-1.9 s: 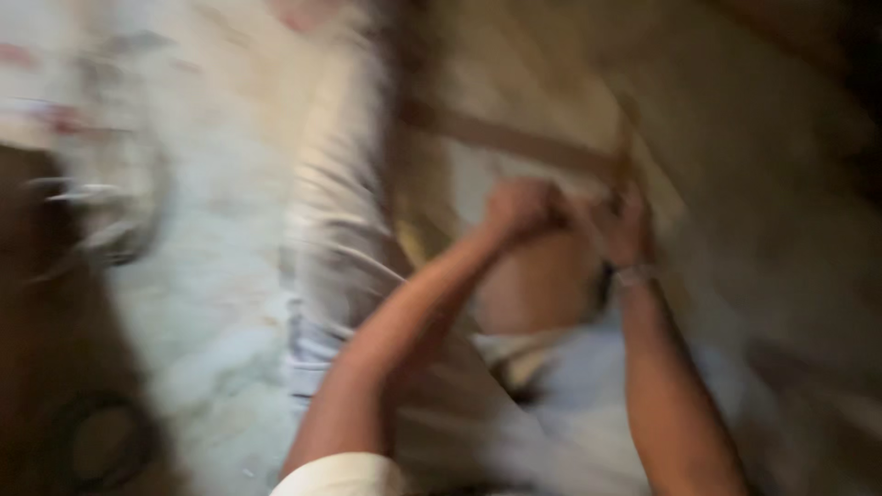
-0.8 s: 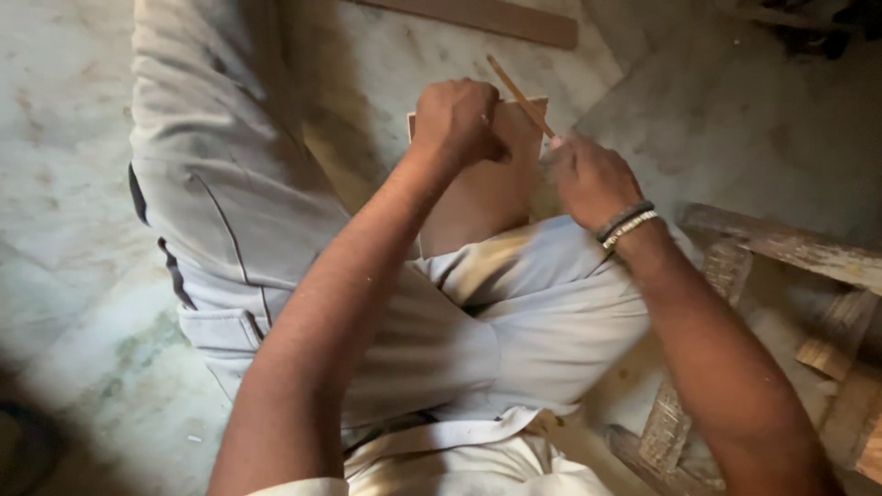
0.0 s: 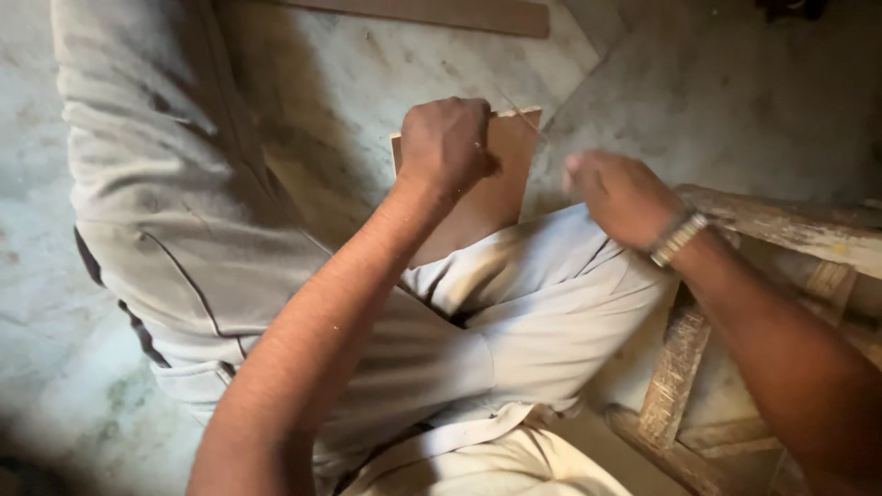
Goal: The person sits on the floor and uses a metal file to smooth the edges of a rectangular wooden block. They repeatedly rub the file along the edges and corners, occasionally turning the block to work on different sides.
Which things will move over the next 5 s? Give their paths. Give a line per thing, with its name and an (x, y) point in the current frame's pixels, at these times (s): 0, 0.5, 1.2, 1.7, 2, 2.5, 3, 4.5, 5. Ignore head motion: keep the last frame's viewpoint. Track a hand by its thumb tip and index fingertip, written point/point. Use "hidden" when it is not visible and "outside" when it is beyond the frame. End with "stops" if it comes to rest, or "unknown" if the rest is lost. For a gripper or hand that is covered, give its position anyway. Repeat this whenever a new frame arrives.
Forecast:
rectangular plywood block: (469, 186) (462, 189) (483, 190) (492, 188) (496, 183) (502, 177) (494, 179) (476, 157) (487, 163)
orange and black saw blade: (568, 165) (538, 139) (585, 189) (612, 219) (612, 232) (592, 224) (596, 195) (581, 168) (570, 157)
right hand: (572, 164)/(570, 179) (543, 154)/(542, 159) (569, 180)/(580, 197) (602, 215)/(598, 220) (630, 211)/(585, 221) (589, 189)/(558, 157) (591, 168)/(577, 134) (569, 180)/(571, 193) (566, 158)/(561, 172)

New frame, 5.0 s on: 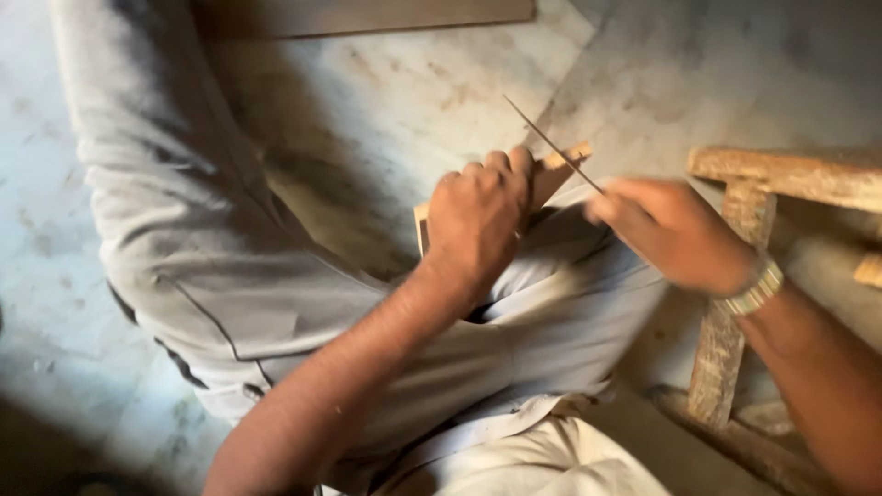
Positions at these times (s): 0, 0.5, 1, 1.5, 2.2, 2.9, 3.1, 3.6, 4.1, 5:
rectangular plywood block: (510, 200) (505, 210) (508, 195) (513, 204) (509, 244) (494, 265) (488, 269) (490, 258) (482, 254) (476, 254)
orange and black saw blade: (604, 196) (603, 194) (688, 242) (641, 211) (632, 214) (616, 222) (593, 195) (605, 207) (607, 219) (642, 244)
left hand: (519, 190)/(509, 167) (519, 176)/(513, 168) (508, 170)/(499, 162) (523, 163)/(487, 154) (555, 158)/(491, 142) (531, 234)/(500, 176) (531, 239)/(505, 174) (534, 229)/(501, 178) (526, 223)/(488, 171) (518, 220)/(489, 176)
right hand: (601, 200)/(593, 209) (609, 206)/(599, 221) (687, 236)/(658, 241) (622, 211)/(610, 191) (597, 240)/(591, 233) (619, 223)/(605, 243) (597, 210)/(597, 225) (609, 219)/(609, 230) (606, 218)/(614, 229) (630, 240)/(634, 242)

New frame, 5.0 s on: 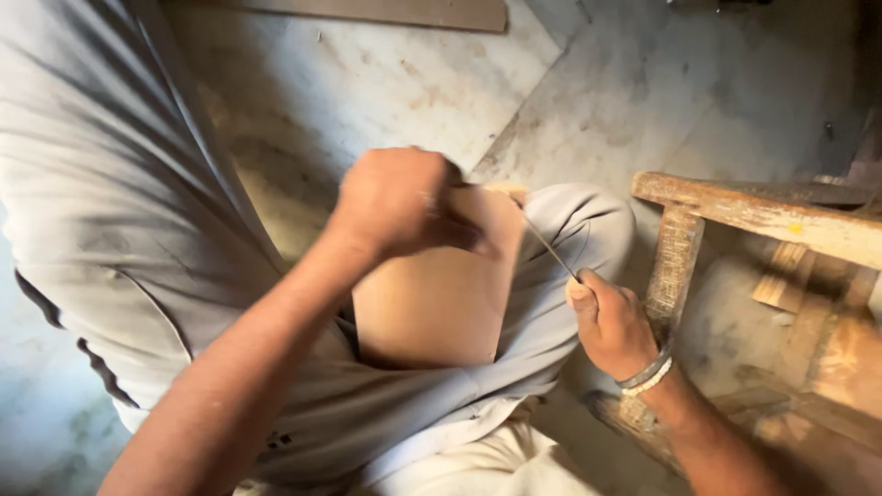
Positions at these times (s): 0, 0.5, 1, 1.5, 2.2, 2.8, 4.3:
rectangular plywood block: (434, 278) (447, 289) (441, 286) (433, 281) (450, 274) (481, 220) (364, 191)
orange and black saw blade: (576, 280) (549, 246) (560, 268) (549, 252) (597, 271) (626, 175) (504, 204)
left hand: (476, 250)/(452, 206) (491, 262)/(463, 220) (482, 259)/(454, 216) (483, 252)/(456, 204) (487, 249)/(455, 205) (435, 171)/(398, 34) (422, 149)/(398, 106)
right hand: (567, 275)/(569, 277) (558, 274)/(558, 275) (555, 267)/(554, 273) (557, 275)/(557, 283) (576, 284)/(558, 263) (576, 201)/(565, 211) (501, 192)/(486, 191)

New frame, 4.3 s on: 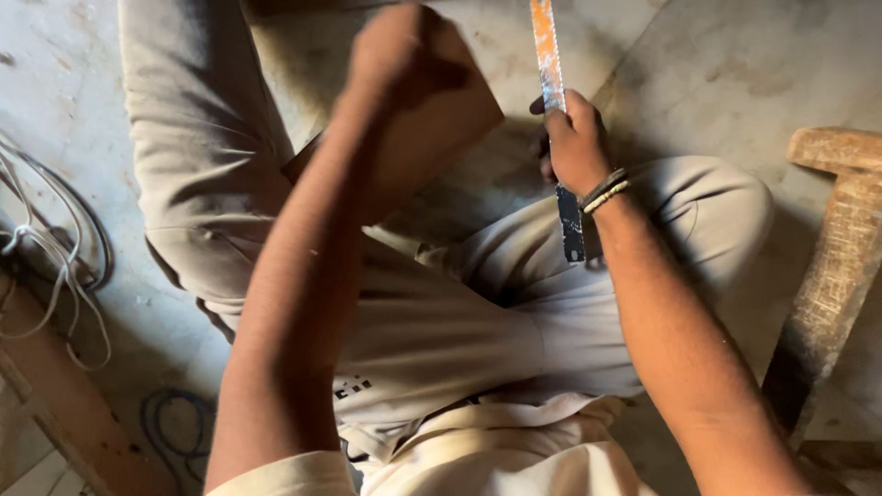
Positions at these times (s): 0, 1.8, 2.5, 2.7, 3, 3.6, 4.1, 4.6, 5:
rectangular plywood block: (407, 124) (398, 106) (391, 115) (389, 98) (390, 98) (397, 90) (421, 102) (434, 71) (434, 69)
orange and black saw blade: (558, 124) (511, 119) (502, 120) (505, 144) (506, 124) (528, 185) (509, 88) (545, 82) (550, 81)
left hand: (456, 75)/(429, 37) (436, 90)/(417, 61) (433, 88)/(413, 65) (430, 83)/(410, 63) (428, 78)/(410, 60) (412, 48)/(397, 42) outside/(391, 11) (383, 34)/(369, 34) (382, 33)/(370, 28)
right hand: (551, 110)/(536, 112) (502, 124)/(508, 111) (495, 125)/(504, 116) (489, 142)/(501, 136) (492, 122)/(505, 120) (509, 176)/(511, 175) (464, 112)/(496, 94) (486, 114)/(519, 104) (486, 119)/(514, 113)

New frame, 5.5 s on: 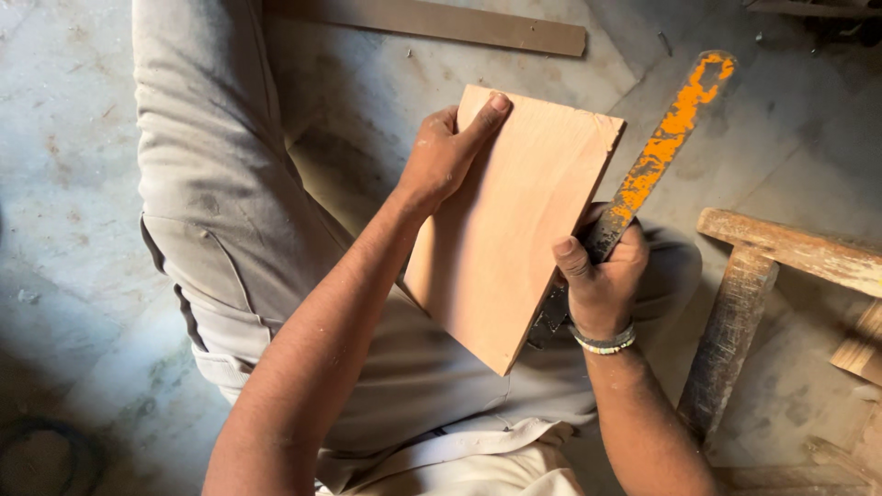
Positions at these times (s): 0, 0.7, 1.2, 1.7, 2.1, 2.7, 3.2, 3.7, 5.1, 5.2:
rectangular plywood block: (513, 227) (508, 253) (527, 209) (517, 144) (410, 180) (397, 167) (362, 162) (369, 154) (327, 102) (326, 97)
orange and black saw blade: (623, 209) (612, 200) (633, 215) (600, 172) (509, 135) (499, 117) (478, 132) (453, 108) (487, 144) (487, 146)
left hand: (505, 104)/(488, 138) (517, 130)/(510, 170) (508, 111)/(501, 124) (496, 132)/(466, 103) (478, 185)/(437, 142) (480, 170)/(442, 144) (426, 155)/(411, 134) (429, 138)/(408, 127) (361, 35)/(324, 53) (364, 34)/(325, 55)
right hand: (559, 240)/(576, 228) (545, 252)/(559, 207) (577, 243)/(594, 202) (572, 153)/(590, 166) (485, 155)/(498, 121) (498, 101)/(483, 106) (459, 108)/(454, 115) (443, 132)/(436, 110) (475, 135)/(484, 135) (473, 141)/(484, 141)

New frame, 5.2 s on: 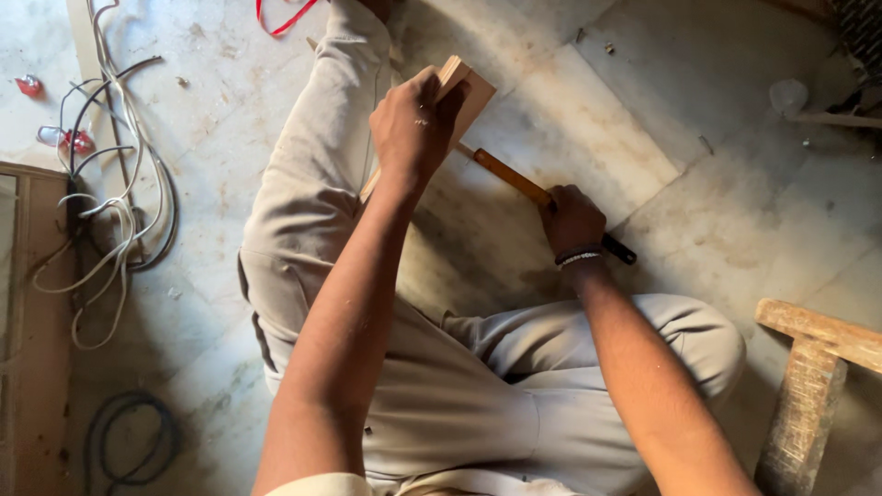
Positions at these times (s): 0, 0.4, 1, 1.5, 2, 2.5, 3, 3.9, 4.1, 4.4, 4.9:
rectangular plywood block: (434, 127) (437, 140) (429, 148) (438, 152) (449, 160) (454, 153) (459, 153) (454, 152) stops
orange and black saw blade: (554, 204) (542, 216) (518, 227) (523, 238) (551, 191) (517, 168) (530, 181) (518, 179) (504, 151) (517, 177) (495, 167)
left hand: (464, 85)/(438, 101) (474, 102)/(451, 108) (464, 113)/(449, 113) (471, 134)/(450, 134) (474, 146)/(458, 138) (480, 146)/(461, 142) (483, 144)/(463, 141) (481, 144)/(463, 139) (482, 148)/(463, 142) (479, 145)/(461, 134) (473, 148)/(454, 138)
right hand: (542, 199)/(552, 201) (531, 213)/(545, 213) (506, 228)/(520, 225) (509, 239)/(522, 233) (551, 186)/(536, 191) (521, 176)/(525, 174) (528, 182)/(532, 183) (521, 180)/(521, 185) (501, 152)/(511, 159) (516, 175)/(517, 180) (496, 164)/(502, 171)

